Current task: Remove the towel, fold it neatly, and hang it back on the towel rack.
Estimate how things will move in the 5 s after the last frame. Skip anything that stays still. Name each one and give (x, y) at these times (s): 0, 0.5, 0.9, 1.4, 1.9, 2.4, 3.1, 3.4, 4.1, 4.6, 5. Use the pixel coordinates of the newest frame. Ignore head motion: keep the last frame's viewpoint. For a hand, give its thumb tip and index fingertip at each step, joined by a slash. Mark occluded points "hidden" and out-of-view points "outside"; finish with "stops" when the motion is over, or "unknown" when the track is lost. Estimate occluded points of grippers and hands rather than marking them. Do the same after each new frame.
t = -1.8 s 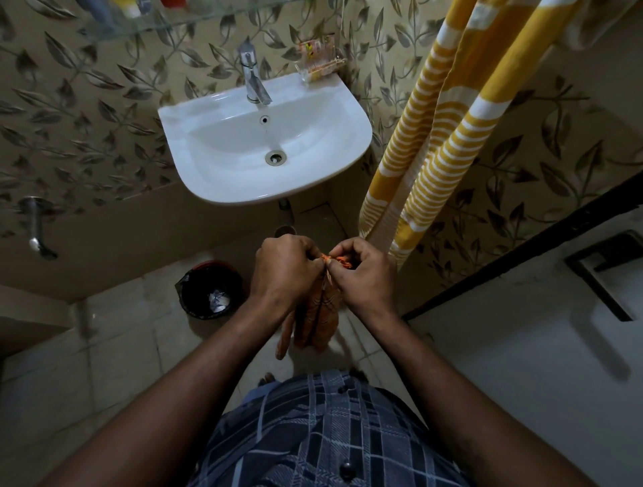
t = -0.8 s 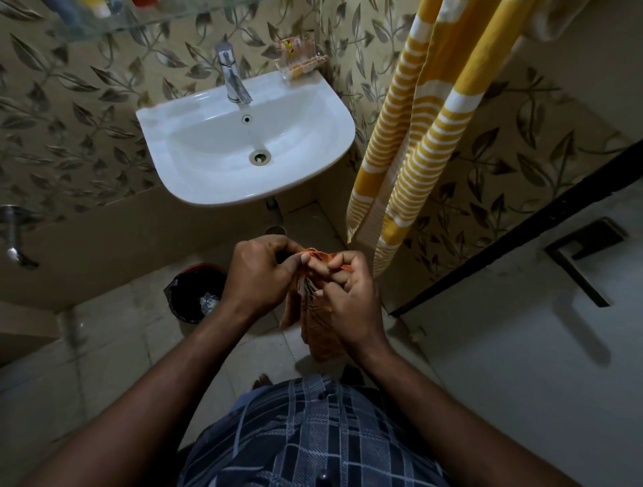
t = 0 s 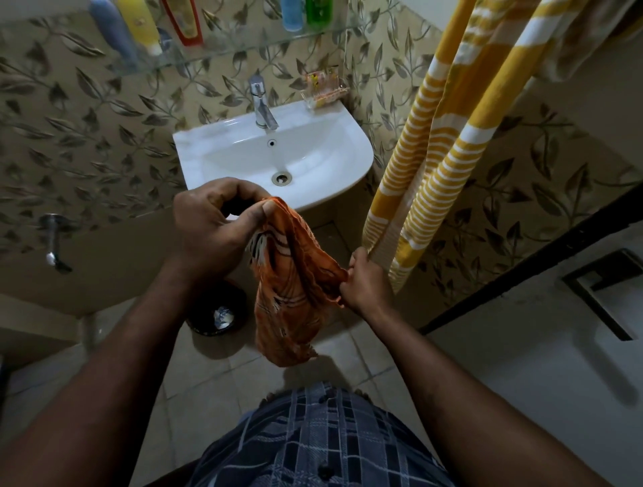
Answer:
orange plaid towel: (292, 283) (273, 256) (269, 258) (280, 272) (299, 260) (302, 262) (312, 263) (318, 251) (301, 242) (314, 243) (310, 232)
left hand: (270, 201)/(265, 201) (238, 168)/(232, 166) (224, 161)/(219, 159) (192, 207)/(188, 207) (207, 223)/(207, 225) (214, 214)/(214, 216) (221, 228)/(230, 223) (236, 223)/(235, 220) (241, 194)/(243, 192) (250, 177)/(250, 184) (259, 178)/(262, 185)
right hand: (346, 283)/(352, 267) (318, 266)/(324, 243) (321, 255)/(321, 255) (371, 248)/(373, 239) (388, 235)/(365, 232) (380, 232)/(395, 235) (394, 215)/(404, 217) (399, 208)/(401, 196) (403, 225)/(401, 216) (394, 204)/(396, 218) (399, 203)/(401, 207)

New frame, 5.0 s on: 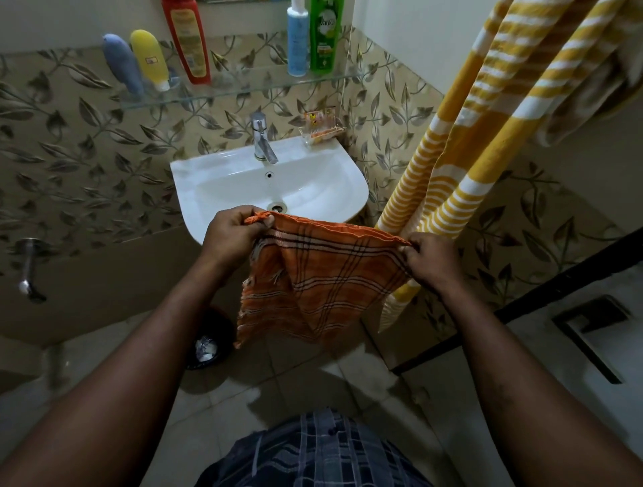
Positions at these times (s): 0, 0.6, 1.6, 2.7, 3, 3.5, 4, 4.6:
orange plaid towel: (316, 273) (297, 286) (314, 283) (308, 279) (305, 281) (302, 281) (299, 269) (299, 269)
left hand: (270, 220)/(274, 227) (302, 207)/(303, 215) (290, 191)/(290, 202) (283, 181)/(286, 190) (289, 181)/(291, 186) (284, 174)/(286, 178) (276, 162)/(281, 165) (263, 161)/(267, 166)
right hand: (403, 246)/(404, 249) (324, 257)/(323, 250) (334, 244)/(338, 251) (319, 269)/(325, 276) (304, 272)/(328, 255) (312, 254)/(315, 258) (318, 237)/(324, 231) (335, 229)/(346, 226)

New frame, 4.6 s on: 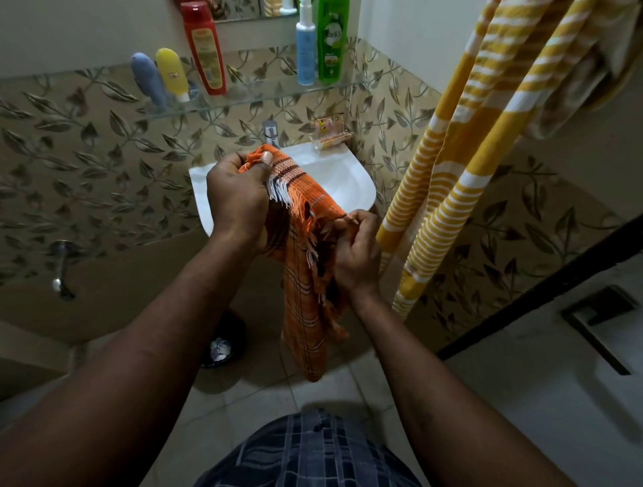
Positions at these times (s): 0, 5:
orange plaid towel: (303, 256) (253, 216)
left hand: (270, 156)/(273, 160) (226, 94)/(238, 89)
right hand: (337, 219)/(348, 218) (335, 248)/(341, 244)

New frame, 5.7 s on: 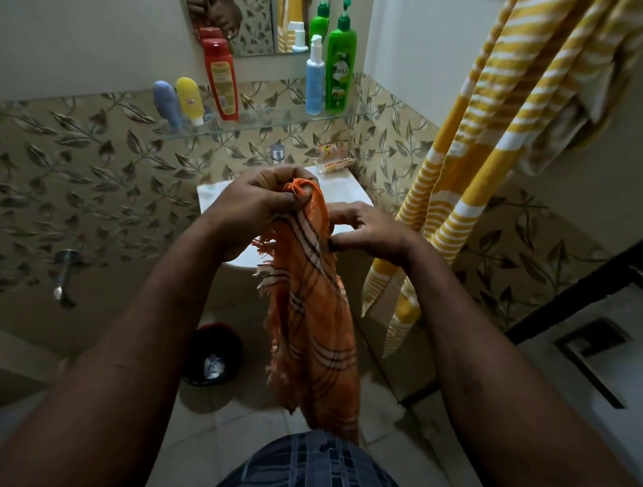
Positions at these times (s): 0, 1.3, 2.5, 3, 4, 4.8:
orange plaid towel: (311, 306) (322, 277) (333, 306) (335, 337) (344, 314) (330, 320)
left hand: (305, 196)/(314, 194) (233, 194)/(238, 187) (322, 238)/(314, 241) (339, 259)/(334, 261) (342, 266)/(338, 263) (309, 269)/(309, 268)
right hand: (324, 243)/(310, 229) (422, 205)/(419, 199) (353, 248)/(357, 242) (351, 257)/(360, 259) (379, 246)/(384, 242) (385, 285)/(377, 289)

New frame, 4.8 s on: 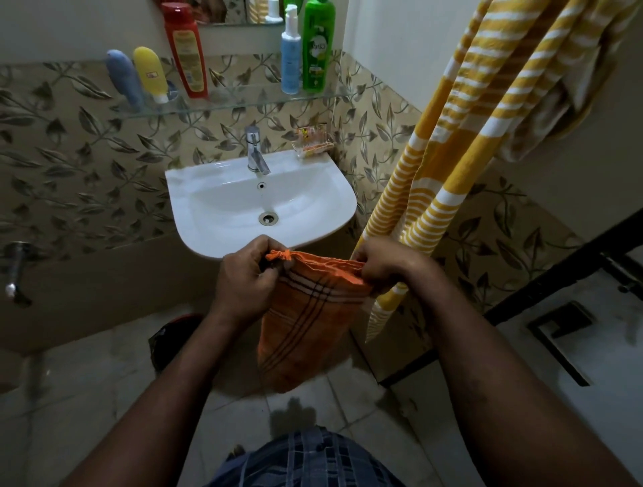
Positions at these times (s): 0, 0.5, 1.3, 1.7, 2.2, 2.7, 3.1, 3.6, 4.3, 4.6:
orange plaid towel: (309, 313) (315, 277) (275, 284) (265, 258) (272, 217) (321, 126) (356, 15) outside outside outside
left hand: (286, 262)/(286, 260) (269, 215)/(268, 216) (292, 174)/(294, 177) (242, 143)/(247, 147) (251, 74)/(261, 78) outside/(300, 44) outside outside outside outside
right hand: (365, 275)/(356, 279) (371, 225)/(353, 221) (288, 206)/(296, 190) (318, 174)/(348, 194) (337, 142)/(338, 132) outside/(372, 19) outside outside outside outside

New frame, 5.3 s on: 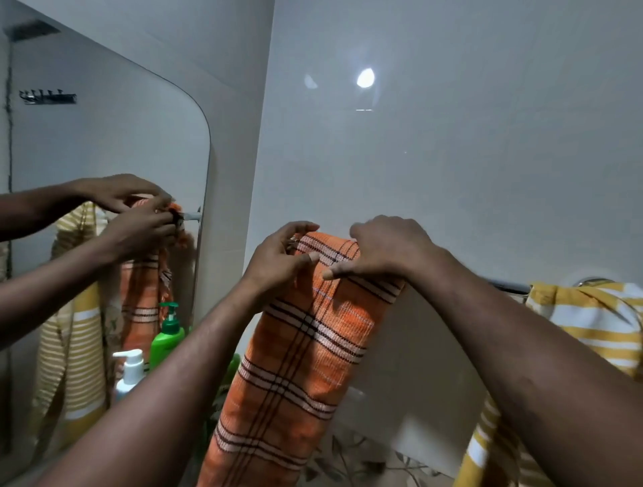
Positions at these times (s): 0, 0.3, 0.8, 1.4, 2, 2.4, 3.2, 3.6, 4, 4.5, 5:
orange plaid towel: (296, 362) (310, 365) (329, 371) (323, 376) (284, 375) (327, 369) (316, 373) (318, 363) (316, 374) (322, 366) (317, 370)
left hand: (316, 257)/(318, 229) (321, 262)/(304, 231) (301, 268)/(319, 276) (312, 287)/(312, 292) (305, 270)/(296, 262) (319, 239)/(327, 239) (331, 226)/(320, 242) (339, 223)/(327, 244) (338, 222)/(315, 249) (306, 246)/(290, 226) (301, 325)/(306, 330)
right hand: (319, 273)/(361, 251) (310, 310)/(341, 246) (306, 274)/(332, 260) (314, 279)/(345, 257) (304, 264)/(342, 243) (316, 227)/(341, 252) (311, 273)/(343, 259) (323, 285)/(359, 258) (363, 272)/(389, 259) (331, 281)/(362, 248) (333, 280)/(352, 242)

